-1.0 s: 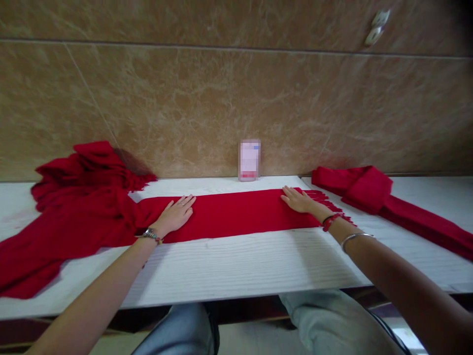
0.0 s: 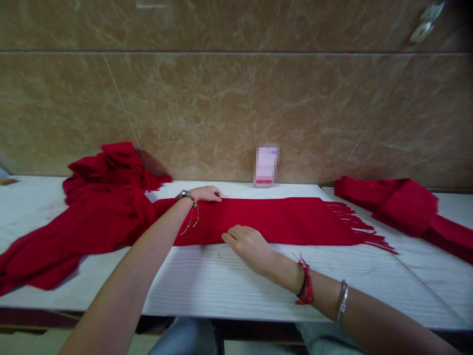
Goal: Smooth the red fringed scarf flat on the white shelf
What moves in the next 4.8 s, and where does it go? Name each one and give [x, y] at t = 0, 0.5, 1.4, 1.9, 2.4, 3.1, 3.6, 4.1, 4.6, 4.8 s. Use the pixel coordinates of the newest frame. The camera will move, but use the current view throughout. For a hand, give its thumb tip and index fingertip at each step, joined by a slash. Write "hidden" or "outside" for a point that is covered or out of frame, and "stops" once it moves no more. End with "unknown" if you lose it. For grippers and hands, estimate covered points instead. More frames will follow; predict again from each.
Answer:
red fringed scarf: [211, 221] [211, 219] [265, 209] [272, 219] [277, 222] [276, 224] [272, 212] [264, 215] [259, 213] [256, 207]
left hand: [219, 201]/[219, 203] [224, 198]/[222, 200] [298, 165]/[304, 164] [307, 192]/[312, 193] [313, 185]/[318, 182] [314, 189]/[314, 184] [333, 244]/[328, 216] [276, 235]/[297, 225] [279, 242]/[295, 233] [269, 235]/[282, 227]
right hand: [230, 243]/[226, 244] [231, 242]/[228, 245] [360, 206]/[345, 205] [362, 224]/[347, 221] [372, 219]/[352, 209] [378, 225]/[355, 215] [367, 227]/[347, 218] [384, 225]/[347, 207] [372, 236]/[341, 217] [354, 248]/[335, 223]

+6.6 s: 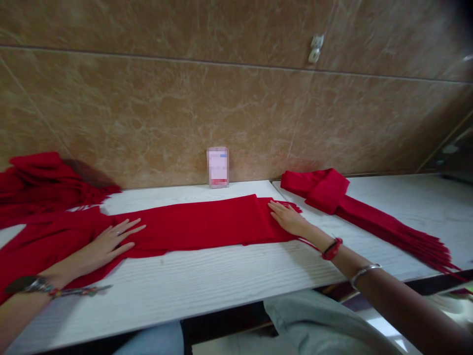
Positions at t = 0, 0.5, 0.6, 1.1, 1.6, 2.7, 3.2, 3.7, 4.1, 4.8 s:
red fringed scarf: [177, 227] [166, 217] [164, 215] [182, 226] [176, 219] [170, 221] [161, 224] [158, 224] [153, 226] [153, 226]

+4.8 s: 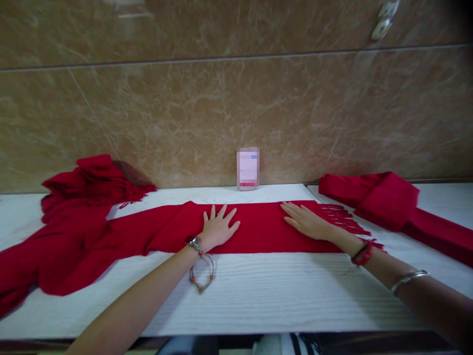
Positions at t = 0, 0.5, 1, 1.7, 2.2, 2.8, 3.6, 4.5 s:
left hand: [240, 223]/[236, 210] [173, 202]/[174, 194] [144, 224]/[148, 217] [162, 252]/[177, 239] [161, 247]/[170, 244] [161, 252]/[169, 249] [153, 254]/[174, 249] [141, 256]/[162, 250]
right hand: [286, 219]/[280, 207] [233, 230]/[227, 213] [228, 237]/[221, 223] [218, 256]/[208, 246] [208, 249]/[195, 248] [205, 257]/[195, 257] [207, 259]/[189, 265] [206, 261]/[189, 265]

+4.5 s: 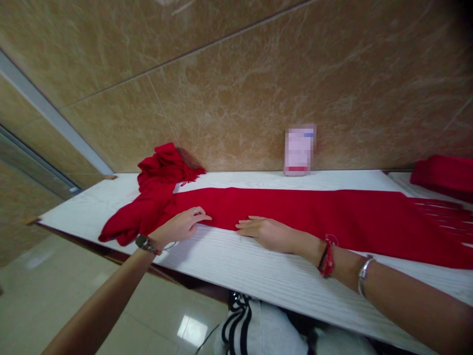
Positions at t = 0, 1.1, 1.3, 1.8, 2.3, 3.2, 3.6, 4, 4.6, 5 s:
red fringed scarf: [233, 208] [237, 205] [241, 205] [238, 207] [234, 206] [235, 208] [235, 208] [231, 209] [234, 209] [247, 211]
left hand: [197, 222]/[212, 220] [224, 199]/[222, 190] [233, 201]/[235, 192] [232, 202]/[233, 193] [202, 221]/[210, 219] [208, 224]/[227, 224] [220, 221]/[224, 219] [217, 222]/[210, 206] [229, 220]/[232, 206] [234, 215]/[241, 211]
right hand: [250, 235]/[235, 235] [246, 239]/[234, 230] [246, 238]/[235, 228] [246, 237]/[235, 229] [251, 227]/[239, 224] [247, 234]/[241, 235] [246, 234]/[236, 230] [245, 239]/[236, 230] [251, 225]/[248, 210] [263, 215]/[261, 197]

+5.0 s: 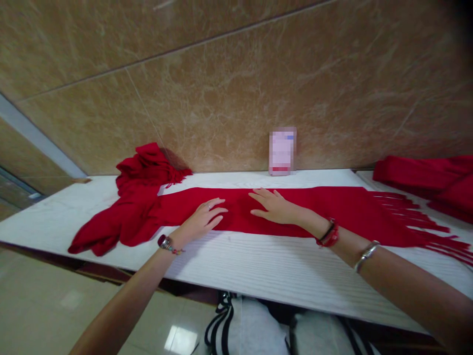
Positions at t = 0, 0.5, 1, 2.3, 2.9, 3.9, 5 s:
red fringed scarf: [235, 210] [249, 206] stops
left hand: [223, 216]/[229, 211] [244, 209]/[242, 196] [245, 226]/[248, 203] [244, 203]/[241, 191] [252, 201]/[251, 191] [297, 252]/[309, 240] [259, 199]/[257, 189]
right hand: [250, 214]/[248, 197] [250, 223]/[252, 199] [252, 234]/[252, 199] [256, 219]/[261, 195] [277, 193]/[277, 181] [318, 202]/[311, 189] [323, 199]/[321, 189]

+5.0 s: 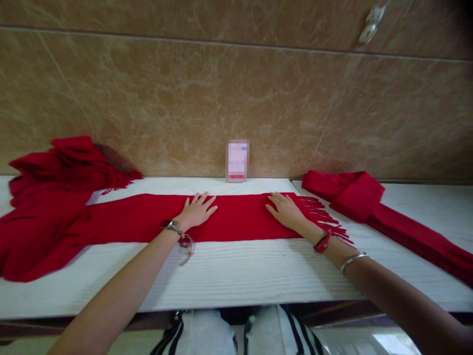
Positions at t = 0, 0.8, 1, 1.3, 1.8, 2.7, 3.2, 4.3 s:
red fringed scarf: [188, 217] [193, 218] [196, 219] [197, 220] [198, 218] [215, 210] [226, 214] [228, 212]
left hand: [215, 207]/[215, 197] [225, 197]/[223, 197] [228, 198]/[224, 198] [230, 197]/[225, 198] [224, 197]/[218, 197] [263, 167]/[260, 171] [295, 185]/[290, 188] [300, 214]/[301, 200]
right hand: [268, 205]/[268, 196] [233, 234]/[230, 235] [233, 234]/[231, 236] [233, 235]/[231, 237] [227, 236]/[227, 238] [286, 212]/[273, 204] [327, 225]/[314, 217] [332, 226]/[312, 217]

